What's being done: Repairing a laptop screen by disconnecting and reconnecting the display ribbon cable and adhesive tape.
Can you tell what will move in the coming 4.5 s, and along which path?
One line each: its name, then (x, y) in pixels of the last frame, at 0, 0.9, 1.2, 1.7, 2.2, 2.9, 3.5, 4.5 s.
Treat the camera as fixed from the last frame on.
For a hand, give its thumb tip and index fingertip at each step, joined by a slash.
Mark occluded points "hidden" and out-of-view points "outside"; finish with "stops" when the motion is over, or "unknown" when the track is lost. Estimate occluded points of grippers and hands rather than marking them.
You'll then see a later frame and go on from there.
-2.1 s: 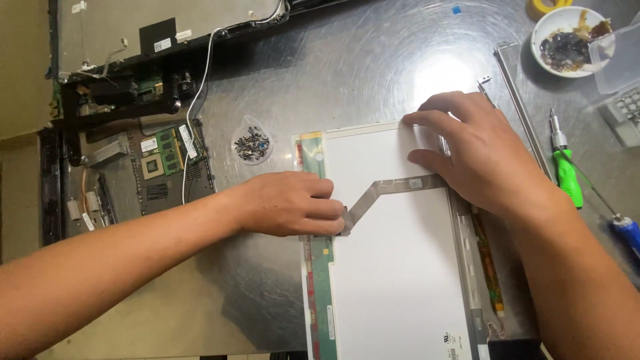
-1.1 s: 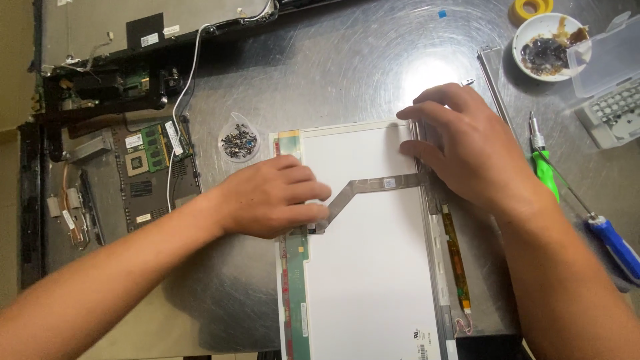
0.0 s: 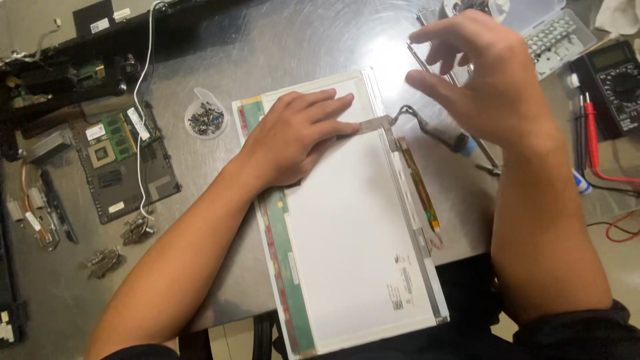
thin metal screen bracket with triangular end: (450, 105) (450, 105) (450, 105) (450, 105) (450, 105) (450, 99) (420, 207) (384, 340)
dark gray precision screwdriver: (490, 171) (490, 171) (490, 171) (514, 173) (494, 174) stops
left hand: (334, 139)/(357, 128) (344, 150)/(344, 116) (337, 148)/(336, 111) (327, 122)/(339, 105) (387, 188)/(406, 151) (389, 198)/(389, 142) (347, 214)/(349, 215) (315, 359)/(296, 348)
right hand: (406, 75)/(416, 41) (398, 242)/(394, 200) (390, 207)/(382, 170) (492, 172)/(499, 161) (472, 174)/(476, 170) (484, 140)/(493, 137) (481, 195)/(478, 193) (441, 321)/(437, 306)

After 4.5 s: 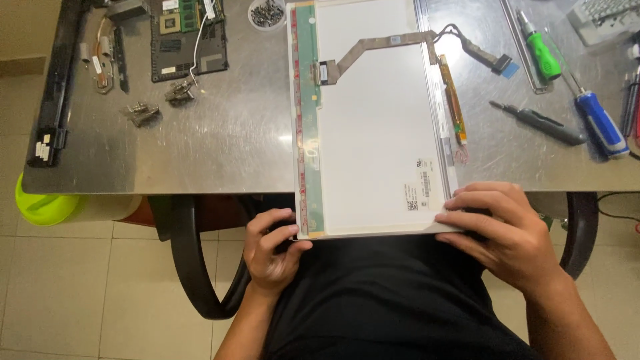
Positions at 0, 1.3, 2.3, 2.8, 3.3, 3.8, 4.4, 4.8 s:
white laptop LCD panel with ribbon cable: (370, 105) (373, 111) (387, 95) (399, 87) (402, 86) (403, 89) (431, 52) (429, 62)
thin metal screen bracket with triangular end: (380, 233) (387, 231) (414, 213) (427, 189) (439, 181) (428, 183) (502, 115) (482, 146)
left hand: (307, 244)/(292, 228) (313, 240)/(305, 223) (336, 238)/(317, 215) (338, 220)/(320, 194) (338, 219)/(328, 201) (325, 208)/(314, 194) (357, 160)/(341, 146) (351, 175)/(332, 158)
right hand: (441, 235)/(441, 217) (449, 235)/(463, 206) (526, 197)/(519, 198) (546, 159)/(538, 178) (568, 146)/(549, 170) (566, 161)/(538, 173) outside (607, 132)/(624, 116)

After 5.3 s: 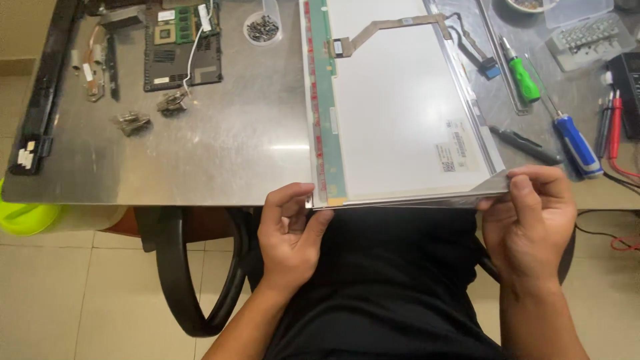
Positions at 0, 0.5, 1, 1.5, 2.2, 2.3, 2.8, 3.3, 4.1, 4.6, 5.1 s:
white laptop LCD panel with ribbon cable: (395, 85) (387, 89) (381, 92) (373, 95) (371, 87) stops
thin metal screen bracket with triangular end: (410, 199) (396, 197) (382, 199) (385, 204) (379, 190) (382, 191) (389, 187) (403, 181) (422, 190) (424, 171) (549, 83)
left hand: (329, 212)/(309, 189) (318, 208)/(293, 192) (303, 207)/(290, 188) (323, 219)/(300, 195) (322, 200)/(294, 160) (326, 209)/(282, 162) (352, 191)/(358, 170) (401, 182)/(408, 174) (422, 189)/(422, 186) (333, 232)/(315, 220) (542, 171)/(529, 126)
right hand: (520, 177)/(519, 179) (501, 188)/(502, 173) (460, 202)/(468, 179) (458, 201)/(465, 187) (452, 183)/(455, 173) (452, 185)/(457, 173) (527, 157)/(548, 132) (525, 154)/(536, 136) (451, 198)/(462, 179) (562, 191)/(578, 173) (530, 188)/(555, 180)

